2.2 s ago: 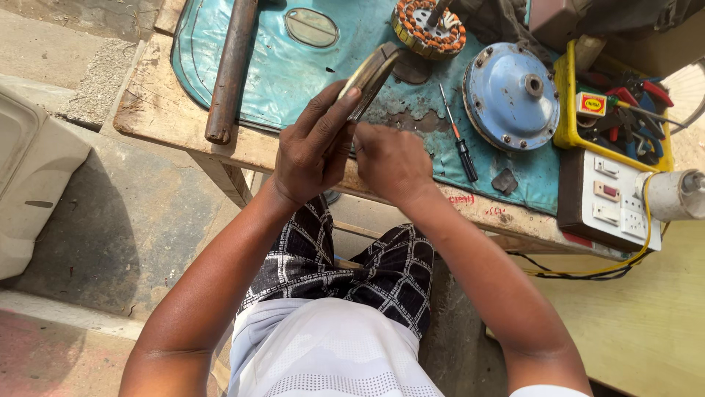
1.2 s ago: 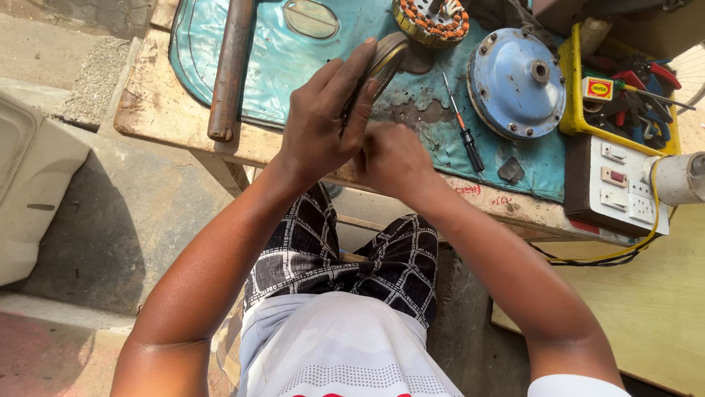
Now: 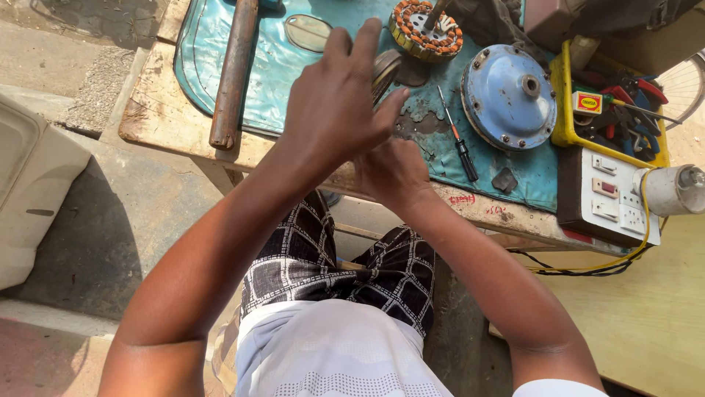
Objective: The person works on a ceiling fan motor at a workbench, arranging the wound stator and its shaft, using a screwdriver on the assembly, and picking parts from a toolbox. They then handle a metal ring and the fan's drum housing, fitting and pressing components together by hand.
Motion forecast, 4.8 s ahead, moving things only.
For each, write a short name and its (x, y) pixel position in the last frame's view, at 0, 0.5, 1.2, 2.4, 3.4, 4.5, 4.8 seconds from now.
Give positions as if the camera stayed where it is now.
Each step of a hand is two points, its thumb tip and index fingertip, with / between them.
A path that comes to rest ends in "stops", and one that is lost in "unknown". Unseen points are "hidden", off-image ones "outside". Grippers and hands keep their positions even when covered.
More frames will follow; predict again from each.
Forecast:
metal rotor ring: (380, 82) (378, 91) (375, 92) (380, 104) (367, 101) (387, 77) (381, 82)
left hand: (397, 90)/(371, 35) (383, 96)/(374, 57) (368, 108)/(360, 68) (368, 111)/(361, 78) (350, 122)/(343, 88) (395, 68)/(393, 46) (388, 74)/(387, 44)
right hand: (364, 156)/(370, 152) (368, 141)/(373, 144) (354, 138)/(365, 141) (364, 152)/(363, 149) (351, 140)/(359, 143) (368, 138)/(375, 140) (361, 140)/(369, 142)

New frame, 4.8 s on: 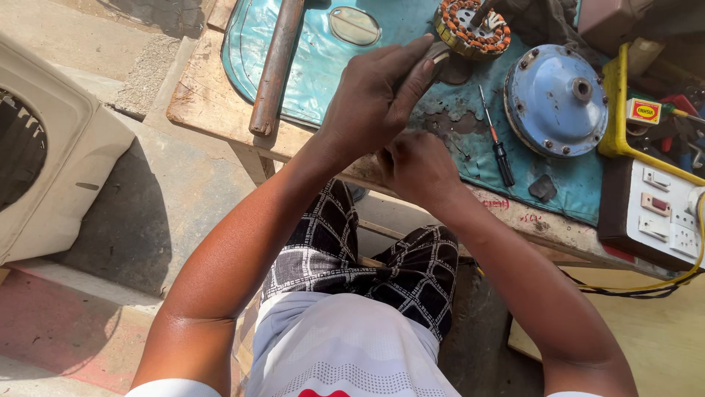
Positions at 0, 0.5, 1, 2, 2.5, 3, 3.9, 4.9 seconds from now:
metal rotor ring: (421, 75) (411, 98) (417, 97) (419, 88) (440, 85) (426, 90) stops
left hand: (430, 67)/(431, 36) (404, 94)/(413, 57) (402, 100)/(412, 62) (394, 106)/(399, 65) (454, 73)/(448, 51) (429, 90)/(432, 55) (417, 94)/(421, 58) (415, 97)/(420, 59)
right hand: (393, 135)/(402, 137) (388, 145)/(395, 146) (392, 146)/(401, 147) (389, 139)/(395, 136) (412, 143)/(414, 144) (396, 143)/(401, 142) (403, 137)/(407, 135) (410, 133)/(412, 130)

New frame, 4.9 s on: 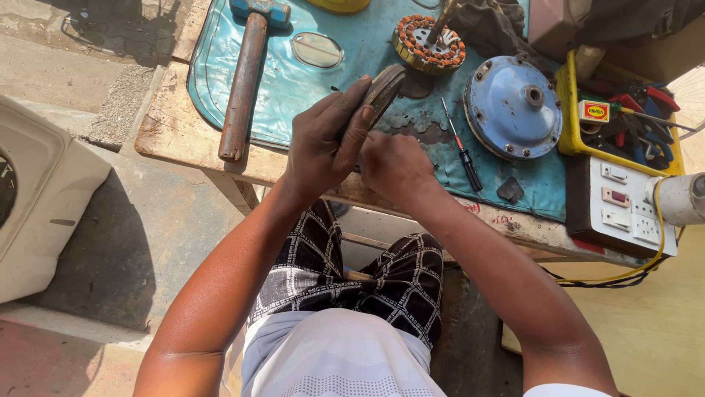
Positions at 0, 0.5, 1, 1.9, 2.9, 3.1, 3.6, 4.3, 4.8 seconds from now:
metal rotor ring: (372, 104) (366, 113) (385, 92) (365, 113) (391, 104) (403, 110) (394, 108) (387, 82) (395, 88)
flat dark scraper blade: hidden hidden hidden (390, 150) (537, 171) stops
small dark sandpaper piece: (510, 191) (510, 191) (510, 191) (510, 191) (525, 187) (522, 189) (427, 150) hidden hidden
left hand: (365, 113)/(365, 76) (349, 132)/(341, 92) (395, 91)/(381, 89) (349, 120)/(344, 94) (375, 102)/(369, 87) (402, 89)/(395, 72) (435, 64)/(422, 74) (415, 56)/(401, 65) (421, 69)/(404, 76)
right hand: (373, 145)/(375, 142) (356, 161)/(361, 158) (388, 137)/(396, 138) (395, 162)/(395, 174) (531, 187)/(548, 182) (523, 190)/(542, 190) (433, 153)/(434, 141) (373, 147)/(360, 133) (378, 146)/(370, 139)

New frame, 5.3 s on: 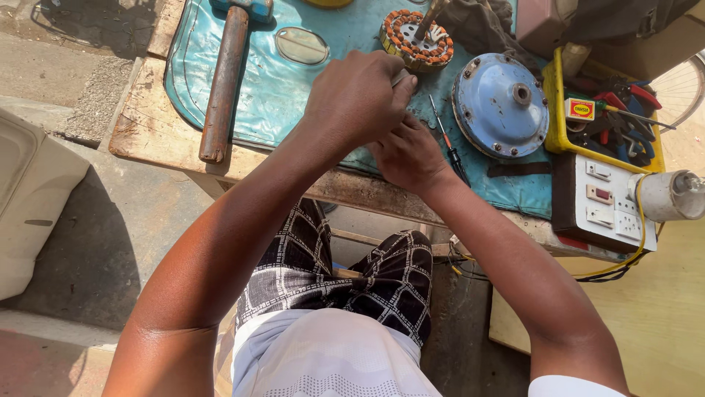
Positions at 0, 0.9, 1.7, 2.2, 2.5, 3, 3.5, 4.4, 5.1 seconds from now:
metal rotor ring: (388, 95) (368, 119) (382, 129) (400, 113) (394, 108) (397, 114) (393, 114) (381, 113) (368, 109)
small dark sandpaper piece: hidden hidden hidden hidden hidden (372, 180) (380, 171) (385, 149) (351, 169)
left hand: (411, 81)/(395, 86) (381, 100)/(377, 75) (398, 99)/(378, 107) (401, 95)/(393, 99) (401, 91)/(391, 98) (403, 99)/(395, 102) (397, 99)/(391, 101) (375, 99)/(377, 94) (351, 109)/(354, 91)
right hand: (363, 152)/(349, 139) (338, 180)/(333, 164) (357, 178)/(351, 153) (365, 166)/(357, 149) (356, 167)/(352, 153) (358, 178)/(349, 161) (367, 176)/(355, 144) (381, 141)/(375, 131) (342, 166)/(334, 151)

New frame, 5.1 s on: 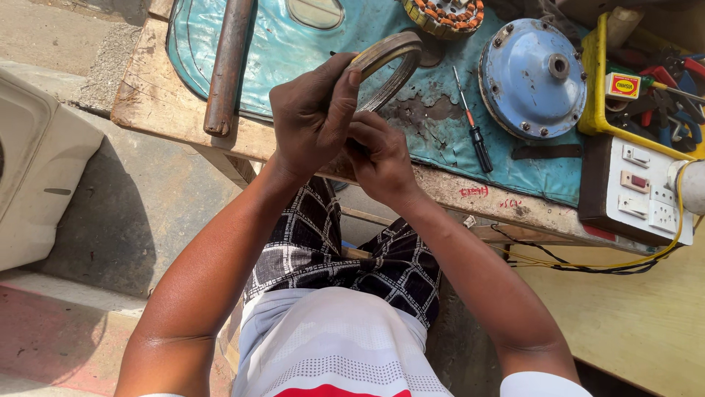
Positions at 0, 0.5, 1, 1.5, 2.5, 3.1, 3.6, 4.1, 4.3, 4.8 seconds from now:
metal rotor ring: (377, 77) (378, 79) (402, 81) (393, 83) (389, 87) (397, 89) (391, 88) (387, 88) (383, 93) (385, 99)
small dark sandpaper piece: (357, 146) hidden hidden hidden (366, 142) (366, 143) (365, 145) (375, 141) (379, 140) (390, 136)
left hand: (356, 76)/(361, 55) (392, 76)/(369, 34) (397, 76)/(397, 59) (383, 80)/(382, 64) (366, 91)/(368, 68) (390, 85)/(390, 48) (369, 83)/(370, 47) (365, 95)/(361, 58) (392, 74)/(379, 37) (398, 73)/(396, 51)
right hand: (348, 142)/(339, 125) (345, 147)/(339, 129) (370, 135)/(361, 123) (369, 136)/(357, 124) (358, 140)/(349, 127) (376, 135)/(365, 120) (359, 136)/(353, 125) (347, 152)/(341, 133) (356, 154)/(348, 137) (390, 148)/(414, 118)

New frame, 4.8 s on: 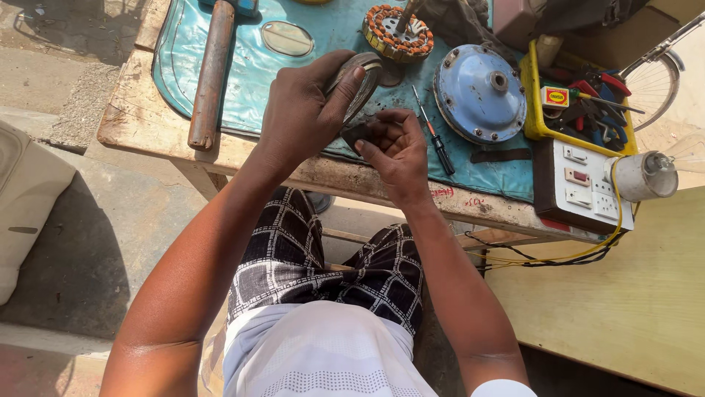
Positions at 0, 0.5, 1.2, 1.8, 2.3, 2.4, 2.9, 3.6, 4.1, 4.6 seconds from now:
metal rotor ring: (350, 95) (341, 88) (340, 81) (345, 82) (348, 89) stops
small dark sandpaper piece: (359, 135) (362, 123) hidden hidden hidden hidden hidden (331, 152) (325, 152) (340, 107)
left hand: (359, 71)/(356, 56) (348, 69)/(344, 50) (355, 74)/(349, 48) (353, 74)/(346, 49) (349, 85)/(346, 57) (344, 88)/(341, 59) (328, 106)/(328, 75) (344, 88)/(342, 55) (330, 86)/(328, 55) (329, 98)/(331, 64)
right hand: (359, 145)/(378, 118) (356, 131)/(356, 116) (328, 141)/(321, 130) (331, 140)/(316, 131) (337, 139)/(318, 130) (344, 138)/(323, 125) (334, 147)/(320, 130) (327, 150)/(318, 135) (312, 153)/(305, 137) (348, 111)/(335, 101)

